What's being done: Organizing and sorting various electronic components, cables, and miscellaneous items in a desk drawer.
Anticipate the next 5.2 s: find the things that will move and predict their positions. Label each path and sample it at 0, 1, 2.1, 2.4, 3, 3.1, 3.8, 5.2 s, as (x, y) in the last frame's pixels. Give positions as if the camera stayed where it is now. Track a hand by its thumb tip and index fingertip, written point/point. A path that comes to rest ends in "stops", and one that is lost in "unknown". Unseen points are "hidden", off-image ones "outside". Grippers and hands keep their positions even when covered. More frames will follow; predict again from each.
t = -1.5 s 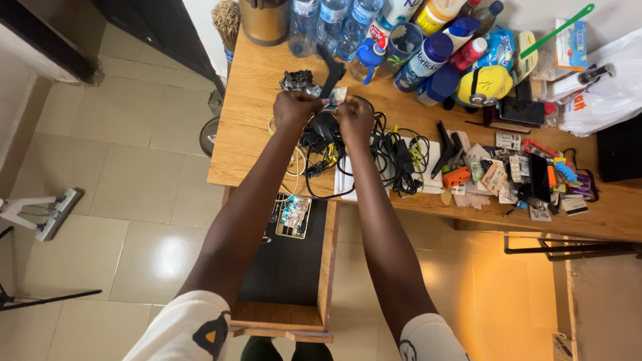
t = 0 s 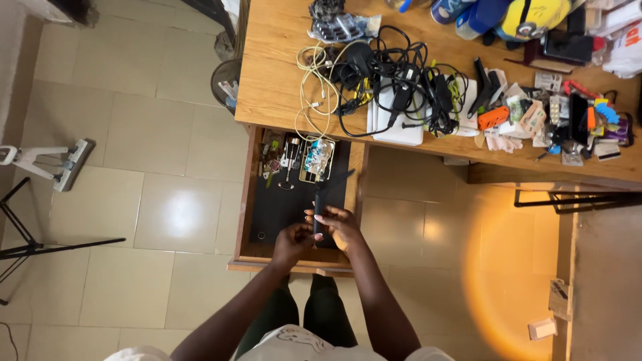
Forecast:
black angled plastic stand piece: (321, 196) (313, 156) (262, 154) (263, 154) hidden hidden hidden hidden
cream USB cable: (317, 88) (317, 88) (317, 88) (317, 88) (317, 88) (317, 88) (304, 73) (268, 173)
left hand: (318, 234)/(314, 230) (310, 187)/(312, 191) (271, 173)/(262, 173) (270, 173)/(262, 174) (277, 127)/(265, 122) (284, 101)/(269, 96) (292, 76)/(284, 77) (268, 200)/(268, 195)
right hand: (319, 216)/(315, 205) (309, 176)/(307, 176) (265, 160)/(268, 164) (266, 156)/(267, 157) (292, 149)/(285, 152) (301, 139)/(292, 139) (307, 130)/(302, 132) (279, 193)/(282, 183)

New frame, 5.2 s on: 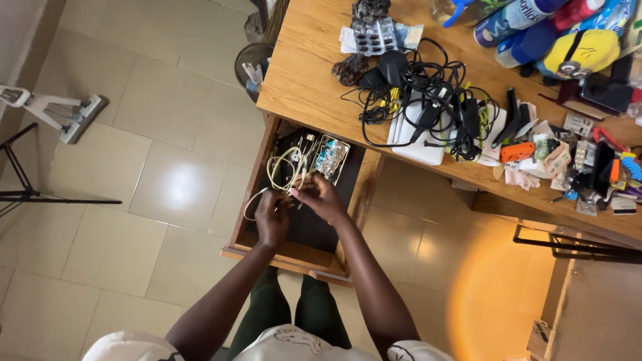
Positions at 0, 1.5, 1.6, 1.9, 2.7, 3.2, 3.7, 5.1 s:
cream USB cable: (285, 172) (293, 157) (285, 167) stops
left hand: (281, 199)/(283, 196) (292, 177)/(286, 182) (294, 203)/(289, 204) (302, 236)/(298, 238) (267, 307)/(263, 300) outside outside outside
right hand: (294, 195)/(297, 185) (305, 164)/(312, 171) (309, 177)/(317, 188) (308, 215)/(319, 236) (294, 261)/(293, 244) outside outside outside

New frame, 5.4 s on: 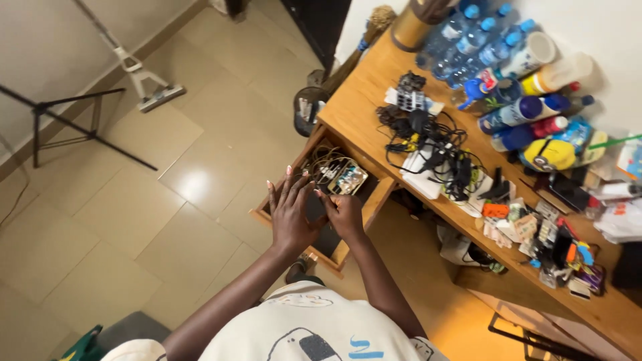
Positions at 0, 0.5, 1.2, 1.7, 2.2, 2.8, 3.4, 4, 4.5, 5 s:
black laptop charger with loose cord: (438, 156) (438, 156) (438, 156) (438, 156) (446, 134) (448, 138) (474, 117) (509, 107) (537, 96) (538, 94)
left hand: (323, 216)/(310, 182) (359, 197)/(360, 158) (390, 133)/(391, 111) (408, 112)/(411, 92) (412, 113)/(415, 94) (400, 118)/(402, 103) (404, 116)/(405, 102) (408, 115)/(410, 101) (415, 110)/(415, 104) (436, 105)/(445, 112)
right hand: (318, 193)/(334, 215) (362, 174)/(368, 195) (390, 145)/(396, 145) (432, 133)/(451, 130) (431, 141)/(451, 146) (437, 141)/(446, 147) (466, 124)/(473, 126) (499, 113)/(506, 114) (523, 99)/(530, 106) (523, 95)/(529, 105)

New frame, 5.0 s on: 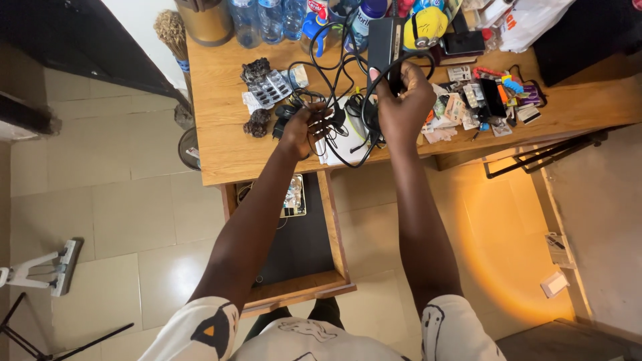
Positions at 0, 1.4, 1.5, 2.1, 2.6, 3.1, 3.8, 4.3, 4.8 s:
black laptop charger with loose cord: (385, 46) (417, 35) (419, 35) (412, 59) (358, 127) (302, 212) (282, 239) (290, 242) (302, 238)
left hand: (307, 105)/(320, 104) (264, 106)/(268, 111) (265, 109)/(259, 115) (263, 105)/(301, 92) (247, 174)/(303, 154) (263, 224)/(292, 224) (295, 238)/(303, 231) (303, 244)/(307, 244) (313, 248)/(312, 235)
right hand: (374, 70)/(386, 74) (404, 55)/(414, 61) (405, 54)/(415, 63) (393, 95)/(405, 89) (353, 154)/(360, 152) (303, 230)/(306, 224) (292, 258)/(295, 245) (309, 248)/(309, 244) (317, 226)/(314, 227)

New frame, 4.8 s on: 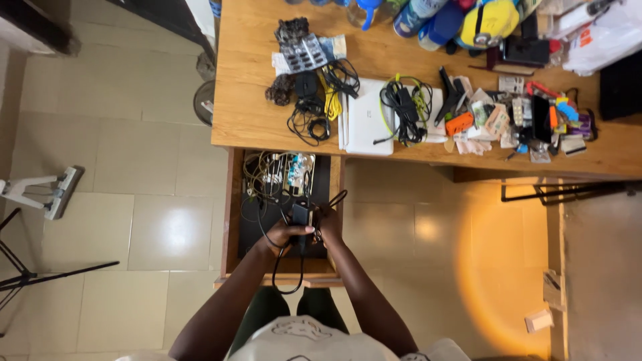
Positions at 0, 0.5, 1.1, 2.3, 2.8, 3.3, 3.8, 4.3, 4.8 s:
black laptop charger with loose cord: (300, 218) (286, 202) (289, 185) (312, 186) (316, 189) stops
left hand: (309, 230)/(311, 216) (297, 215)/(295, 213) (301, 198)/(288, 193) (290, 182)/(276, 186) (263, 191)/(268, 192) (291, 228)/(292, 222) (399, 240)/(399, 233) (429, 221)/(426, 215) (451, 146)/(448, 138)
right hand: (316, 208)/(313, 208) (308, 203)/(309, 202) (300, 196)/(308, 200) (301, 203)/(314, 192) (298, 218)/(316, 204) (297, 244)/(295, 226) (410, 255)/(406, 239) (449, 238)/(442, 224) (467, 157)/(465, 139)

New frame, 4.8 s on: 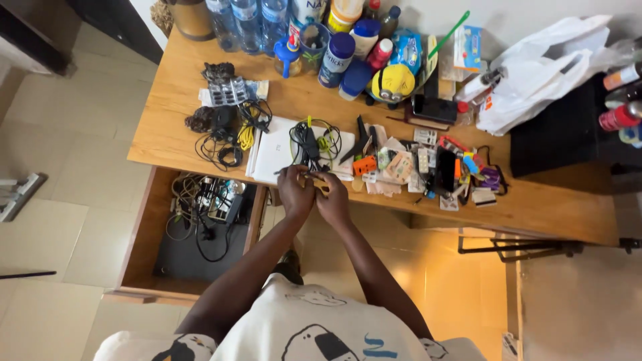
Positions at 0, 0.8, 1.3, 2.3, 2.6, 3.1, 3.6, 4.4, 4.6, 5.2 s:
black charger with bundled cord: (307, 144) (307, 149) (313, 142) (301, 136) (276, 168) (235, 214) (198, 227) (223, 241) (235, 236) (240, 250)
left hand: (308, 179)/(305, 172) (324, 158)/(300, 149) (332, 152)/(309, 140) (340, 147)/(303, 137) (316, 176)/(276, 176) (267, 220)/(221, 236) (207, 256)/(198, 251) (217, 261)/(202, 257) (223, 261)/(209, 257) (230, 262)/(224, 256)
right hand: (318, 190)/(315, 174) (324, 167)/(321, 155) (336, 160)/(334, 147) (324, 128)/(311, 140) (297, 161)/(288, 177) (242, 217)/(241, 224) (193, 234)/(182, 238) (214, 232)/(216, 235) (228, 218)/(232, 211) (232, 239)/(229, 228)

